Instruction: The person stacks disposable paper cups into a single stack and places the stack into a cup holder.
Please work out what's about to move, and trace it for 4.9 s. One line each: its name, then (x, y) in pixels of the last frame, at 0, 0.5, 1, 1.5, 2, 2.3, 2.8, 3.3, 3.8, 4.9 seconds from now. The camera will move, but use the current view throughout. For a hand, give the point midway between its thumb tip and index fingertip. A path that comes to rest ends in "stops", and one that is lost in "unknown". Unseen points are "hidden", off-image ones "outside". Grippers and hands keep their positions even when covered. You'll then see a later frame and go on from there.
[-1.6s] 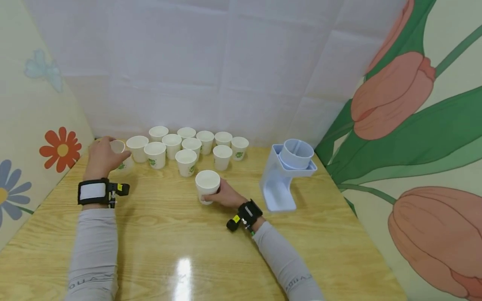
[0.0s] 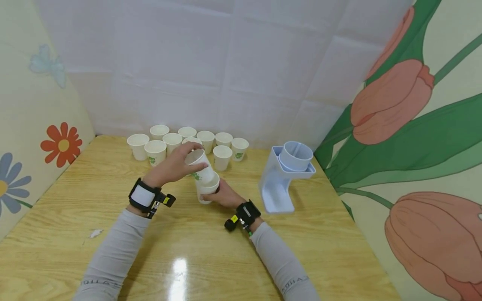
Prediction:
white paper cup: (200, 165) (203, 169) (205, 174) (206, 176) (207, 179) (209, 181) (209, 183) (206, 179) stops
left hand: (214, 158) (219, 166) (223, 170) (225, 171) (225, 175) (225, 178) (224, 180) (214, 162) (160, 142) (152, 141)

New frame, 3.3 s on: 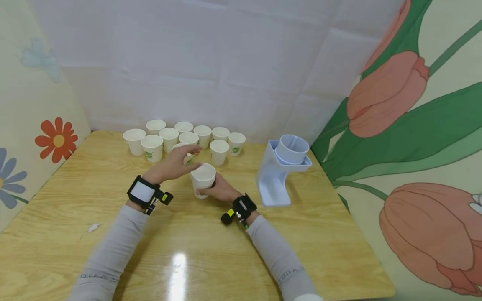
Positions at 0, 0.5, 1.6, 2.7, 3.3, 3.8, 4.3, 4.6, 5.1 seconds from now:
white paper cup: (135, 141) (135, 141) (138, 142) (131, 152) (129, 152) (142, 141) (171, 148) (184, 154) (195, 161)
left hand: (210, 157) (156, 137) (148, 136) (142, 146) (137, 145) (156, 135) (188, 143) (201, 150) (213, 158)

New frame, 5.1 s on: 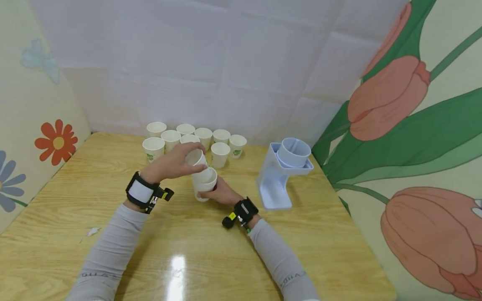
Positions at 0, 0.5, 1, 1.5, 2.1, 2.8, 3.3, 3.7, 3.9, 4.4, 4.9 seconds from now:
white paper cup: (198, 165) (203, 169) (205, 173) (207, 175) (207, 178) (203, 175) stops
white paper cup: (154, 149) (154, 149) (154, 149) (154, 149) (154, 149) (154, 149) (158, 152) (157, 151) (156, 152) (150, 146) (162, 138)
left hand: (215, 161) (220, 167) (223, 170) (225, 172) (225, 178) (189, 146) (169, 141) (167, 145) (166, 146) (157, 137) (158, 125)

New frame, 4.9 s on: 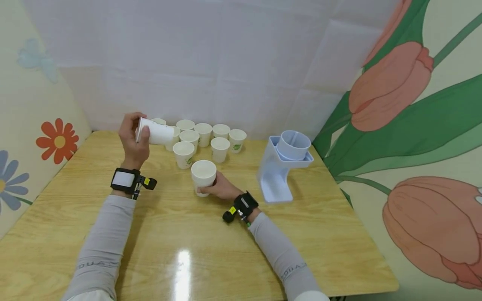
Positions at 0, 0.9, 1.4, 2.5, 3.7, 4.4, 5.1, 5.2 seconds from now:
white paper cup: (155, 133) (195, 159) (200, 164) (206, 170) stops
white paper cup: (184, 155) (184, 155) (184, 155) (184, 155) (187, 155) (183, 156) (174, 156) (174, 156)
left hand: (155, 121) (208, 147) (217, 155) (225, 166) (199, 145) (194, 146) (185, 146) (185, 144)

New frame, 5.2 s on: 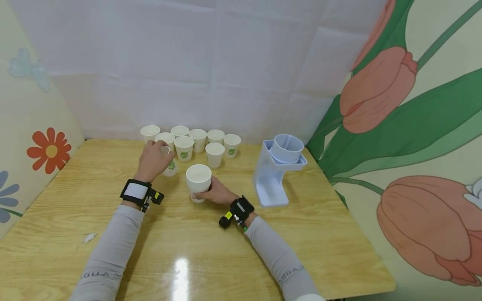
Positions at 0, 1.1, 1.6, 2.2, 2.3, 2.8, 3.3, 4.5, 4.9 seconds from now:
white paper cup: (168, 161) (191, 161) (197, 169) (200, 171) (201, 171) (205, 175) (205, 175) (199, 173) (199, 173)
left hand: (179, 150) (202, 150) (213, 159) (218, 165) (219, 165) (223, 171) (223, 171) (187, 149) (177, 141)

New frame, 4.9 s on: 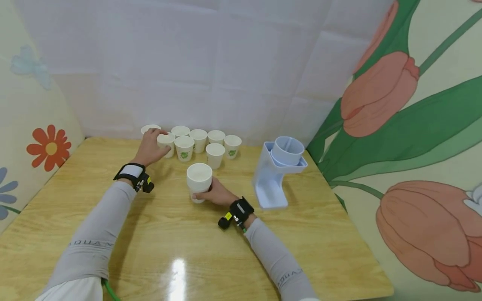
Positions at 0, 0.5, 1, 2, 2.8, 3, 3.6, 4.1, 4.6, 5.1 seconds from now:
white paper cup: (166, 145) (168, 145) (168, 146) (166, 163) (169, 166) (171, 164) (178, 157) (194, 162) (197, 166) (200, 169)
left hand: (177, 141) (179, 138) (179, 138) (179, 156) (184, 156) (184, 154) (191, 147) (205, 153) (210, 160) (215, 164)

